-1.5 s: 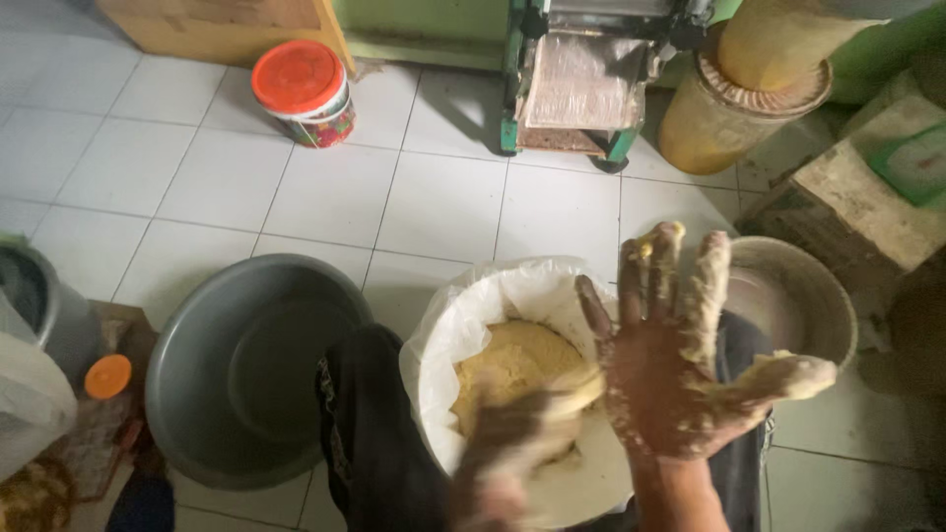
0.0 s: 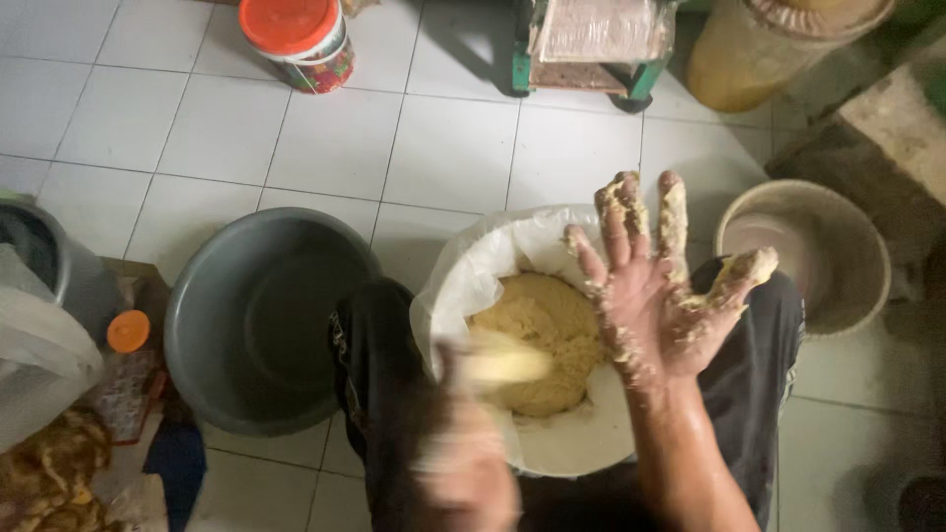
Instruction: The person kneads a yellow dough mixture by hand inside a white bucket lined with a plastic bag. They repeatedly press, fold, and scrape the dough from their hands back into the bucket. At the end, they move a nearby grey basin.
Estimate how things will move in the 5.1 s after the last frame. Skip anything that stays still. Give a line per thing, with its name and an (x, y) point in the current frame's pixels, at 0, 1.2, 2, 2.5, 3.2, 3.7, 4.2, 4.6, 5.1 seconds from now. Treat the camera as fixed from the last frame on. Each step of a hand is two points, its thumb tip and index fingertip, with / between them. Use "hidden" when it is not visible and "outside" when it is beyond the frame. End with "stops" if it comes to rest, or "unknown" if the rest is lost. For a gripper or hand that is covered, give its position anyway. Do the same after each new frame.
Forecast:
small lump of yellow dough: (506, 364) (518, 302) (534, 240) (442, 349) (470, 347) (511, 306) (493, 323) (544, 320) (600, 308)
left hand: (510, 500)/(462, 353) (564, 430)/(558, 306) (605, 389)/(568, 281) (456, 463)/(465, 340) (510, 442)/(529, 365) (550, 437)/(525, 337) (529, 481)/(548, 354) (535, 479)/(547, 362) (617, 476)/(619, 351)
right hand: (757, 252)/(663, 171) (653, 281)/(537, 235) (537, 284)/(568, 207) (547, 267)/(624, 192) (537, 283)/(637, 200) (525, 256)/(644, 200) (553, 290)/(652, 218) (587, 277)/(634, 217) (670, 290)/(543, 234)

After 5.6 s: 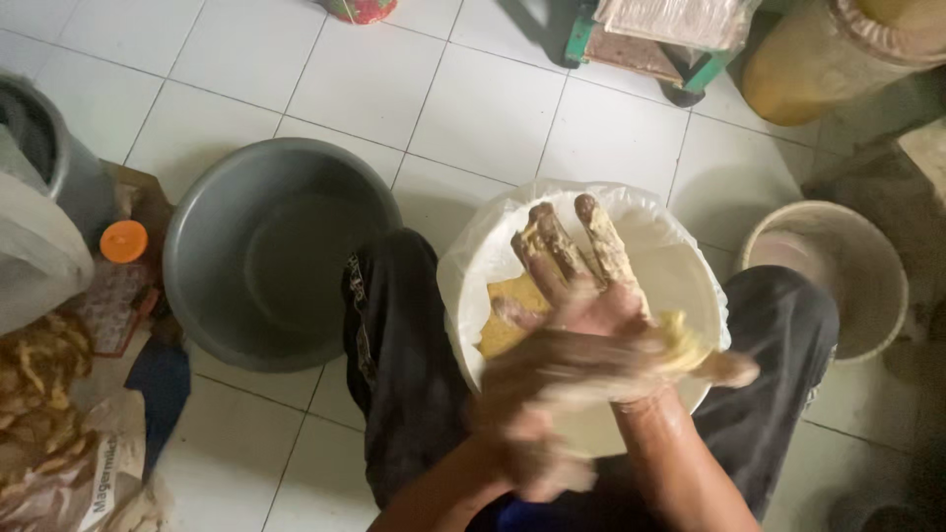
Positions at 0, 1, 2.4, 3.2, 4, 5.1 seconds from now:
small lump of yellow dough: (677, 343) hidden (583, 266) (595, 233) (569, 219) (523, 251)
left hand: (658, 491)/(671, 352) (597, 326)/(576, 240) (591, 392)/(582, 304) (619, 328)/(620, 292) (625, 352)/(587, 241) (601, 322)/(580, 219)
right hand: (640, 284)/(570, 202) (794, 298)/(639, 197) (574, 366)/(545, 319) (535, 314)/(507, 257) (559, 294)/(529, 245) (566, 302)/(546, 253)

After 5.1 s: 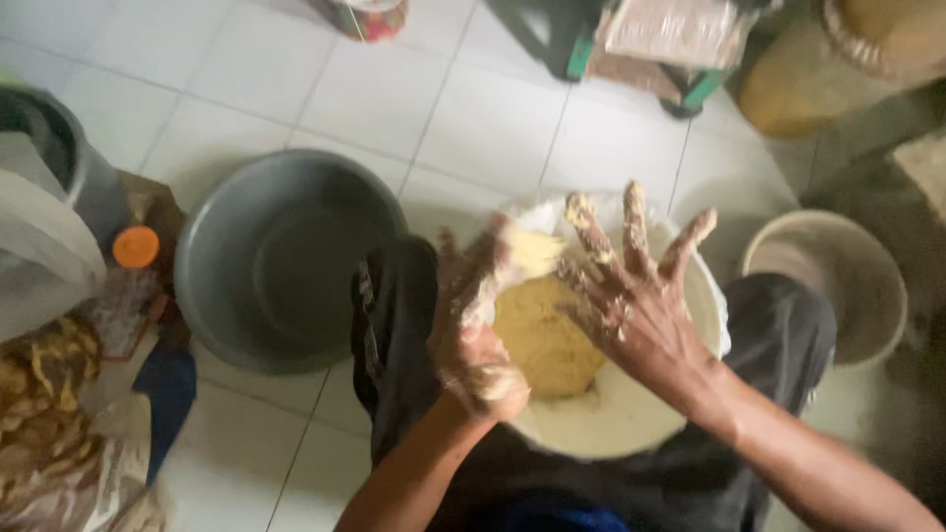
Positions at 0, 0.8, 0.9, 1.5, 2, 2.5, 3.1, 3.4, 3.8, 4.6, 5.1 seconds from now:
small lump of yellow dough: (534, 251) (566, 253) (582, 255) (566, 301) (611, 304) (591, 281) (594, 277) (504, 248) (633, 273) (627, 306) (616, 264)
left hand: (611, 319)/(589, 221) (540, 372)/(556, 273) (578, 351)/(568, 270) (602, 395)/(575, 307) (637, 454)/(617, 336) (655, 367)/(599, 256) (609, 363)/(607, 289) (472, 322)/(491, 262) (614, 412)/(611, 304) (645, 380)/(647, 294) (612, 337)/(622, 286)
right hand: (572, 306)/(552, 257) (557, 323)/(540, 271) (563, 326)/(544, 273) (552, 297)/(531, 236) (531, 296)/(610, 194) (554, 293)/(615, 206) (580, 281)/(568, 214) (570, 296)/(583, 211) (572, 306)/(658, 183) (806, 294)/(629, 215) (803, 310)/(657, 224)

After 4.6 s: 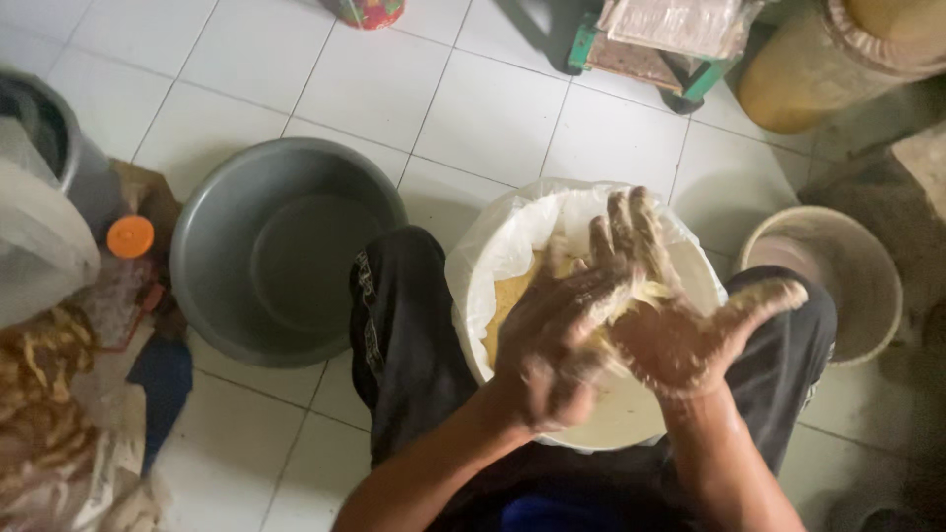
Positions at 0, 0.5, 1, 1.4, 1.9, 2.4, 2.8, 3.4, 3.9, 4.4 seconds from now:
small lump of yellow dough: (636, 293) (625, 251) (606, 239) (621, 241) (631, 254) (626, 247) (675, 252) (578, 254) (584, 246) (587, 242)
left hand: (655, 367)/(655, 281) (620, 324)/(630, 273) (594, 319)/(606, 254) (638, 341)/(627, 235) (672, 362)/(649, 262) (633, 360)/(598, 231) (624, 406)/(628, 281) (473, 301)/(561, 256) (617, 374)/(613, 247) (504, 217)/(551, 212)
right hand: (814, 281)/(636, 203) (809, 299)/(663, 212) (794, 311)/(664, 208) (797, 315)/(663, 203) (810, 300)/(627, 237) (749, 284)/(650, 214) (806, 282)/(634, 208) (563, 322)/(592, 213) (588, 280)/(595, 202) (596, 304)/(591, 242)

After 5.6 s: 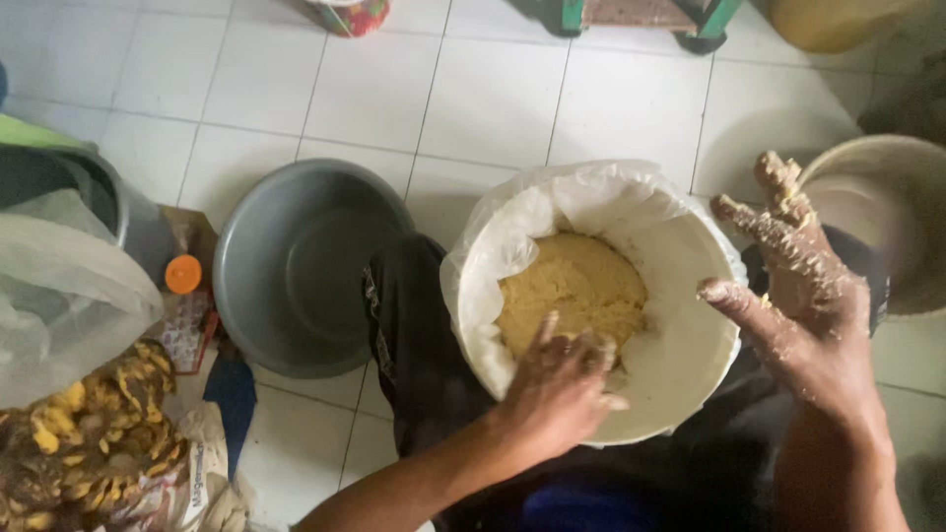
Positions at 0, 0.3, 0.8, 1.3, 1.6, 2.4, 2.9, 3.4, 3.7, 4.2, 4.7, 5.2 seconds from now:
left hand: (608, 403)/(599, 354) (622, 359)/(598, 296) (544, 383)/(539, 255) (648, 429)/(592, 295) (676, 438)/(611, 306) (747, 477)/(691, 311) (709, 448)/(684, 282) (779, 523)/(763, 315) (760, 488)/(724, 304) (696, 422)/(618, 293) (669, 411)/(619, 277) outside/(772, 341)
right hand: (705, 294)/(725, 212) (730, 305)/(751, 223) (886, 262)/(711, 179) (837, 248)/(717, 143) (861, 236)/(745, 128) (835, 265)/(733, 143) (819, 252)/(674, 145) (709, 274)/(623, 187) (761, 321)/(639, 179) (900, 270)/(753, 155) (914, 310)/(782, 165) (715, 279)/(699, 160)

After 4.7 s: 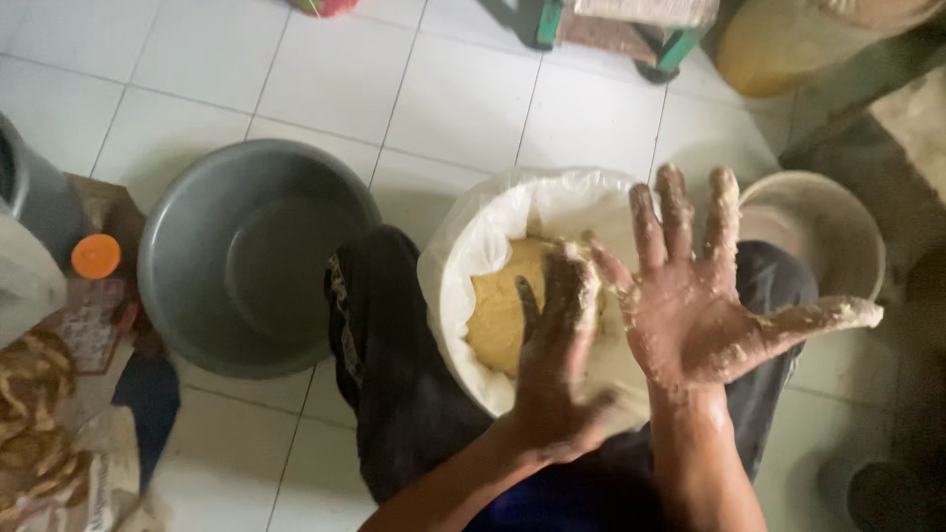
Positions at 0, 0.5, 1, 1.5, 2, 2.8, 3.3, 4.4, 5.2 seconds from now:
left hand: (651, 410)/(604, 281) (778, 522)/(744, 345) outside/(780, 366) (789, 496)/(726, 315) (630, 381)/(599, 267) (637, 391)/(608, 291) (637, 371)/(589, 261) (611, 361)/(588, 243) (595, 345)/(583, 285)
right hand: (846, 323)/(745, 189) (707, 285)/(679, 177) (699, 322)/(609, 199) (709, 278)/(603, 199) (636, 278)/(685, 195) (587, 277)/(675, 178) (580, 276)/(608, 205) (576, 322)/(578, 261) (575, 368)/(557, 351)

